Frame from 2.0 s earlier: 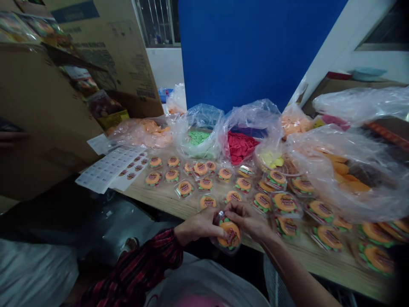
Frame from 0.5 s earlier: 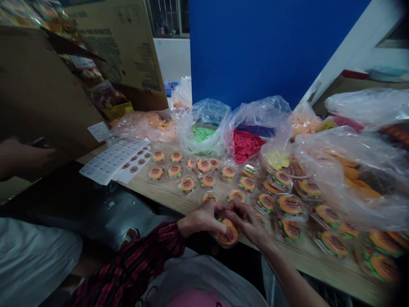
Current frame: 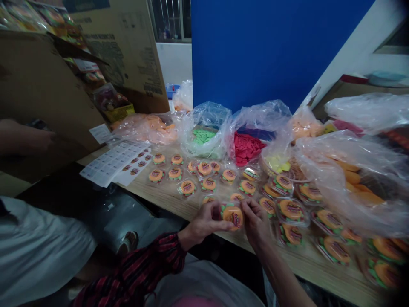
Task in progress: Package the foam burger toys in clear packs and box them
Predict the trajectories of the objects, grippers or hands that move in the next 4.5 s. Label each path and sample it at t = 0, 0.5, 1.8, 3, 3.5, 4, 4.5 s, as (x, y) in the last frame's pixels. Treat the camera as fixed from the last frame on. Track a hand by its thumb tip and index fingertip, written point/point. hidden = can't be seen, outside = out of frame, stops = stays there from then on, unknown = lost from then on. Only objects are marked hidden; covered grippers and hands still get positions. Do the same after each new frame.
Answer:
foam burger toy in clear pack: (232, 217) (230, 234) (225, 228) (218, 298) (218, 296) (229, 237) (239, 219)
left hand: (236, 227)/(232, 210) (232, 242)/(231, 229) (218, 213)/(229, 220) (222, 280)/(220, 284) (223, 275)/(218, 279) (222, 231)/(232, 227) (242, 226)/(235, 206)
right hand: (242, 202)/(242, 208) (227, 213)/(230, 219) (229, 242)/(222, 209) (229, 278)/(230, 281) (227, 271)/(229, 279) (249, 232)/(239, 226) (255, 215)/(254, 225)

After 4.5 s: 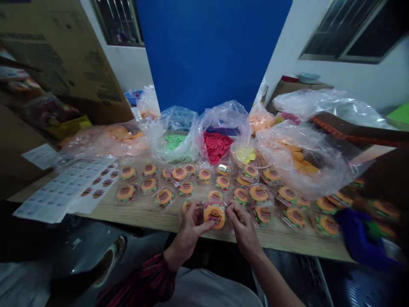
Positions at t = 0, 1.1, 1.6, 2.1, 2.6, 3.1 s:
foam burger toy in clear pack: (214, 216) (246, 222) (248, 221) (247, 214) (229, 209) (224, 208)
left hand: (216, 222)/(209, 205) (247, 219)/(241, 208) (249, 218)/(244, 209) (243, 208)/(240, 203) (229, 203)/(227, 197) (225, 201)/(223, 196)
right hand: (227, 208)/(228, 218) (399, 254)/(394, 258) (406, 268)/(392, 268) (360, 257)/(357, 262) (237, 221)/(237, 230) (228, 220)/(227, 216)

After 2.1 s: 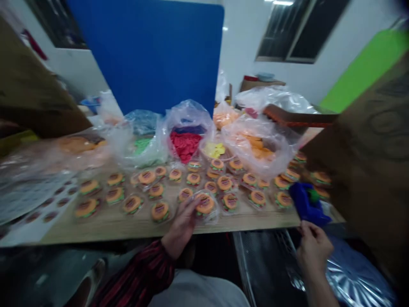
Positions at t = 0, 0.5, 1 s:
foam burger toy in clear pack: (204, 204) (188, 203) (184, 203)
left hand: (200, 199)/(199, 195) (186, 197)/(186, 192) (181, 196)/(182, 192)
right hand: (298, 218)/(297, 223) (196, 212)/(198, 221) (188, 214)/(189, 210)

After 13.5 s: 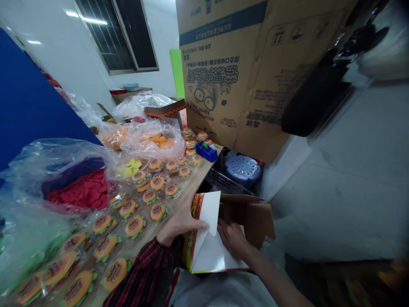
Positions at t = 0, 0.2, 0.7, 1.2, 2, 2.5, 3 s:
printed cardboard display box with white bottom: (224, 235) (222, 237) (219, 235) (216, 234) (216, 235) (216, 234) (214, 238)
left hand: (206, 223)/(199, 188) (210, 230)/(200, 194) (203, 213)/(197, 195) (198, 214)/(193, 200) (203, 217)/(197, 198) (201, 218)/(197, 193) (200, 215)/(195, 195)
right hand: (218, 227)/(217, 230) (220, 229)/(216, 224) (221, 232)/(220, 239) (267, 234)/(272, 222) (238, 198)/(227, 189) (224, 223)/(224, 202) (220, 226)/(224, 206)

